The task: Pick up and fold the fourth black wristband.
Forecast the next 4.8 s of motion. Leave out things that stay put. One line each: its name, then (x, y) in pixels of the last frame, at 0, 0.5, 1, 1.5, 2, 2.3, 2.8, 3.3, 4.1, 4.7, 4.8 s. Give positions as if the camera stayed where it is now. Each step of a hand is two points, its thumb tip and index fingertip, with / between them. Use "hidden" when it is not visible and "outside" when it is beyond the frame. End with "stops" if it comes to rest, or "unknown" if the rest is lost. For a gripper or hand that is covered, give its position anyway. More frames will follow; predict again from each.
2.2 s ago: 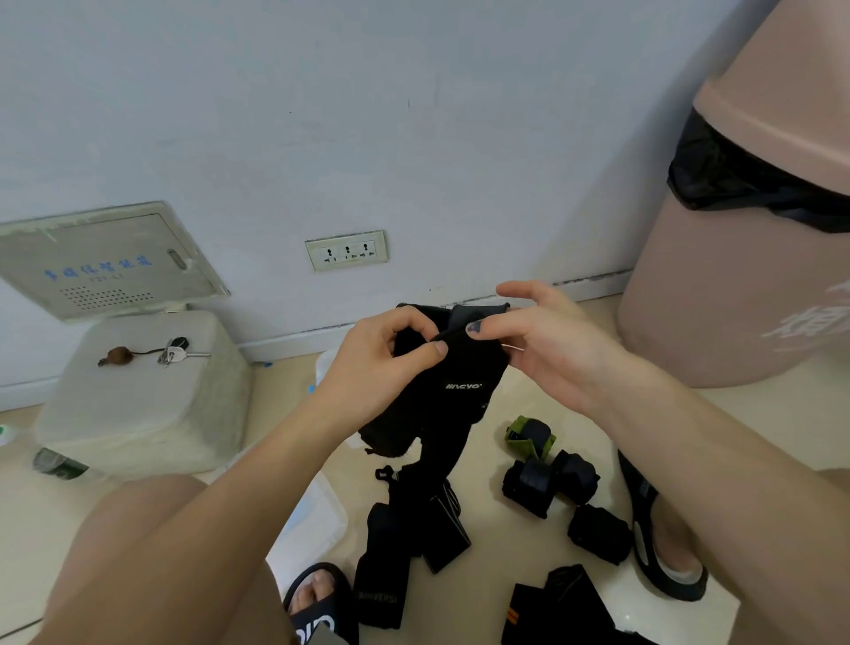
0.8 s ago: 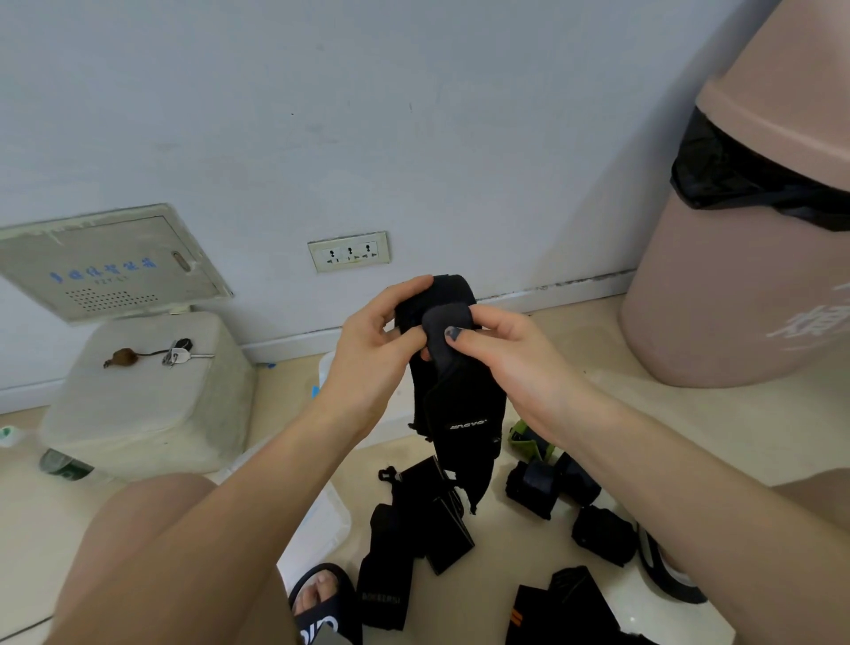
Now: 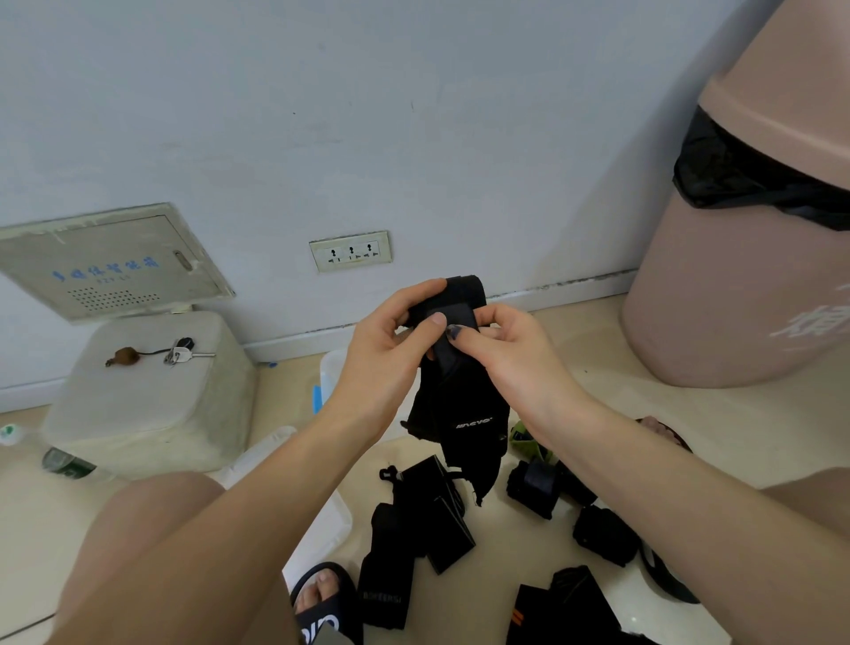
left hand: (439, 318)/(448, 284) (437, 323)/(445, 285) (430, 320)/(436, 280) (430, 321)/(440, 281) (430, 314)/(440, 282) (422, 310)/(434, 280) (438, 311)/(442, 285) (447, 317)/(455, 284) (432, 310)/(418, 275) (442, 323)/(414, 270) (453, 335)/(423, 273)
right hand: (452, 328)/(451, 327) (454, 328)/(458, 328) (444, 323)/(471, 335) (459, 312)/(490, 337) (461, 313)/(473, 336) (454, 307)/(472, 313) (459, 310)/(443, 340) (477, 290)/(452, 316) (459, 317)/(446, 328) (464, 343)/(459, 331) (472, 325)/(462, 320)

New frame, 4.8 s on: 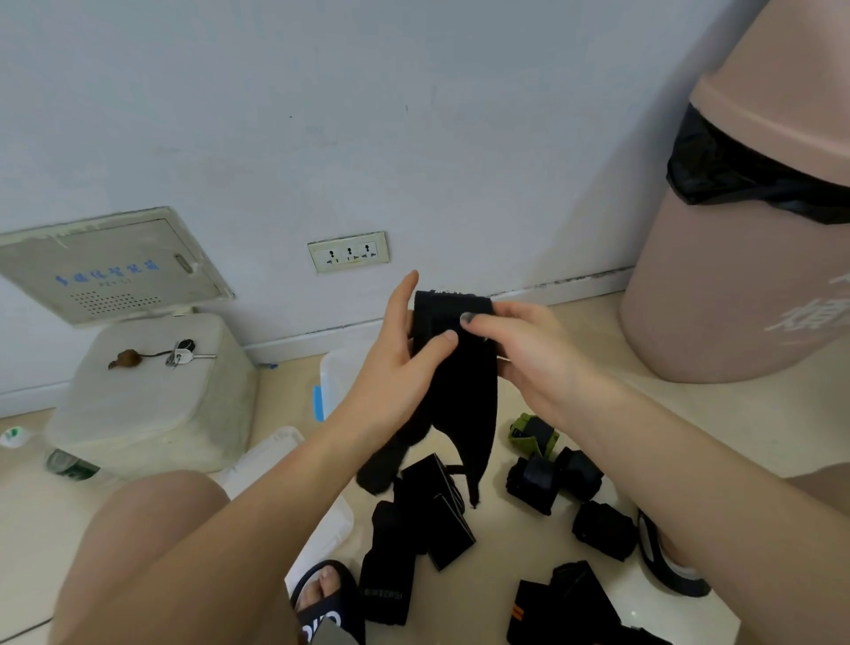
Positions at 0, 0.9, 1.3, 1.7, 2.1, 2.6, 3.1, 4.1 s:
black wristband with white logo: (456, 372) (463, 385) (452, 380) (463, 378) (473, 379) (469, 374) (449, 364) (454, 355)
left hand: (448, 330)/(418, 270) (440, 344)/(430, 294) (432, 347)/(427, 297) (436, 339)/(429, 300) (450, 358)/(444, 314) (444, 340)/(450, 335) (421, 302)/(426, 331) (425, 296)/(439, 289)
right hand: (466, 321)/(457, 317) (465, 336)/(472, 314) (460, 352)/(469, 312) (471, 338)/(478, 298) (476, 346)/(480, 298) (476, 331)/(483, 295) (455, 309)/(460, 307) (455, 295)/(456, 287)

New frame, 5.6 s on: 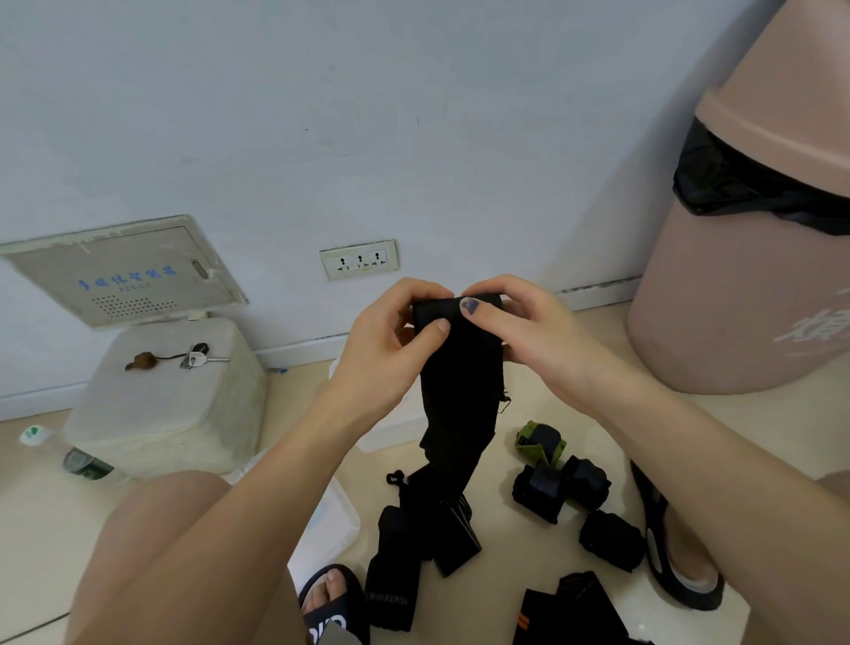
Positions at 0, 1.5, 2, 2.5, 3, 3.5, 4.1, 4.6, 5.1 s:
black wristband with white logo: (460, 368) (453, 360) (454, 360) (456, 360) (453, 360) (447, 364) (440, 362) (451, 362) (444, 359)
left hand: (442, 323)/(452, 300) (437, 318)/(445, 292) (437, 299)/(448, 289) (435, 324)/(445, 295) (431, 299)/(440, 295) (432, 299)/(429, 298) (432, 295)/(427, 299) (426, 289)/(427, 297) (427, 297)/(431, 298)
right hand: (465, 300)/(458, 299) (462, 304)/(458, 286) (462, 316)/(462, 290) (462, 302)/(455, 293) (461, 323)/(456, 292) (453, 313)/(445, 302) (451, 329)/(446, 294) (457, 312)/(448, 301) (455, 318)/(452, 292)

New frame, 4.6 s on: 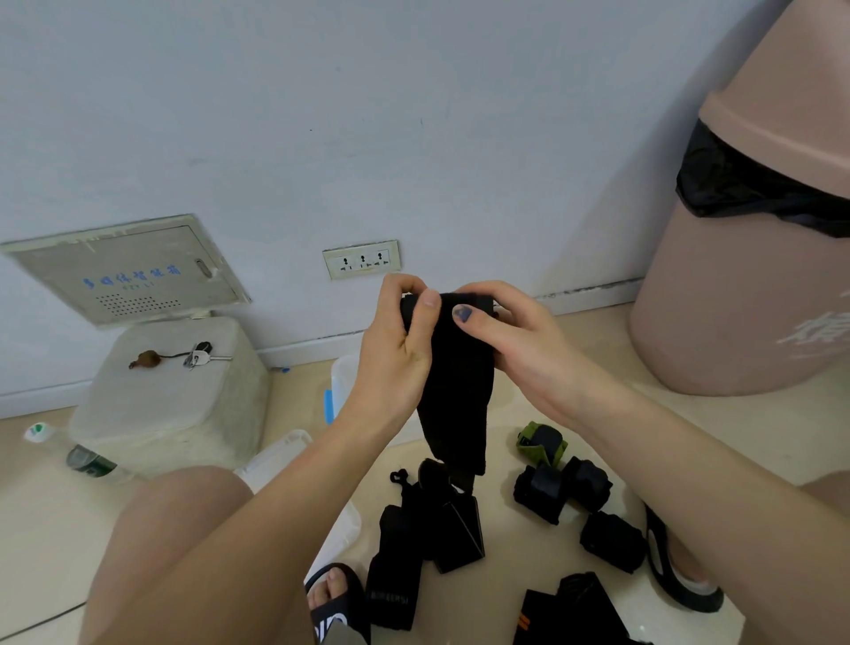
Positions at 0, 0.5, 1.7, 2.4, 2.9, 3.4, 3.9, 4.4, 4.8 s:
black wristband with white logo: (454, 362) (447, 359) (469, 370) (455, 357) (459, 361) (454, 360) (469, 370) (461, 364) (461, 346)
black wristband with gray stripes: (450, 523) (450, 523) (450, 523) (450, 523) (450, 523) (450, 523) (450, 523) (450, 523) (469, 508)
left hand: (430, 289)/(430, 297) (430, 297)/(434, 298) (446, 314)/(453, 313) (430, 292)/(442, 290) (442, 316)/(445, 292) (438, 315)/(441, 300) (447, 326)/(453, 315) (446, 320)/(448, 304) (447, 305)/(443, 290)
right hand: (460, 312)/(451, 301) (458, 317)/(455, 292) (476, 267)/(461, 286) (458, 300)/(452, 299) (461, 291)/(454, 305) (456, 303)/(448, 288) (478, 274)/(458, 291) (467, 275)/(449, 306) (456, 291)/(456, 294)

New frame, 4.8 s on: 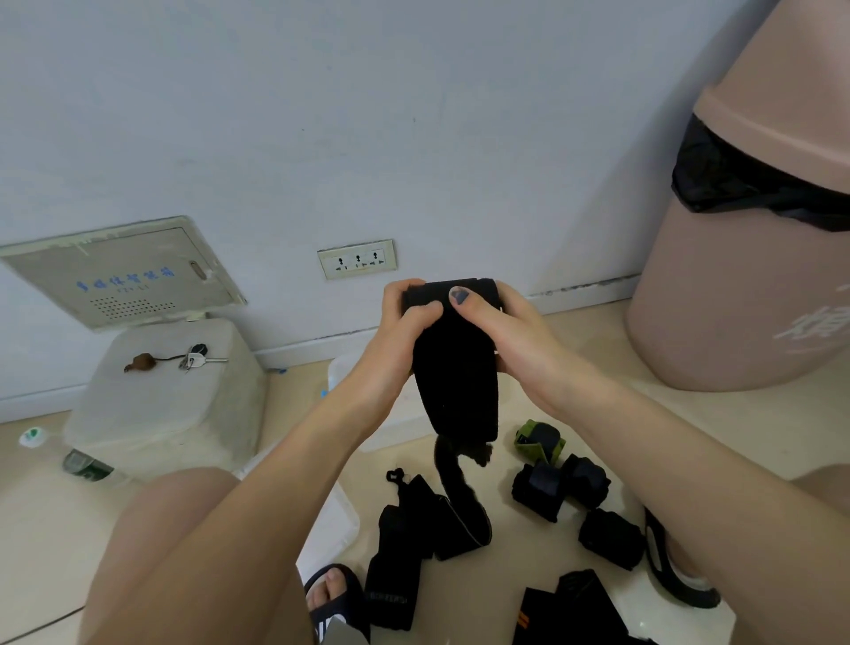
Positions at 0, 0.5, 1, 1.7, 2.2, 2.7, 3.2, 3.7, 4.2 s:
black wristband with gray stripes: (460, 512) (449, 507) (456, 509) (452, 499) (446, 488) (446, 481) (440, 467) (428, 458) (430, 456)
right hand: (449, 290)/(449, 293) (449, 291)/(443, 294) (450, 306)/(445, 289) (453, 300)/(447, 285) (445, 304)/(444, 296) (441, 297)/(442, 305) (446, 296)/(444, 302) (440, 302)/(441, 302) (439, 319)/(442, 304)

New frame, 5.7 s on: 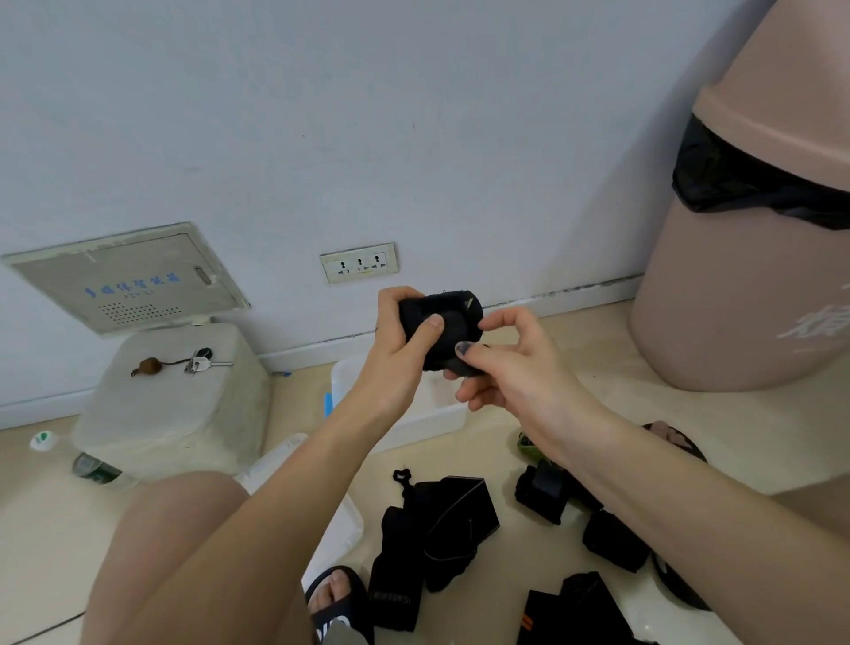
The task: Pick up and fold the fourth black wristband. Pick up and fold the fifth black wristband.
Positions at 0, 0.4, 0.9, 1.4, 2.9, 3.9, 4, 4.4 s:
black wristband with white logo: (442, 331) (439, 336) (454, 354) (458, 374) (558, 549) stops
black wristband with gray stripes: (458, 525) (458, 525) (458, 525) (458, 525) (458, 525) (467, 520) (469, 528) (466, 551)
left hand: (433, 317)/(426, 301) (432, 314)/(426, 309) (441, 331)/(444, 336) (456, 338)/(452, 349) (428, 562)/(425, 515) (478, 543)/(467, 548) (489, 553)/(477, 557) (494, 570)/(483, 574)
right hand: (464, 348)/(477, 332) (466, 363)/(448, 339) (471, 320)/(469, 329) (468, 333)/(473, 337) (560, 565)/(560, 526) (561, 634)/(556, 582) (565, 637)/(561, 589) (573, 639)/(558, 594)

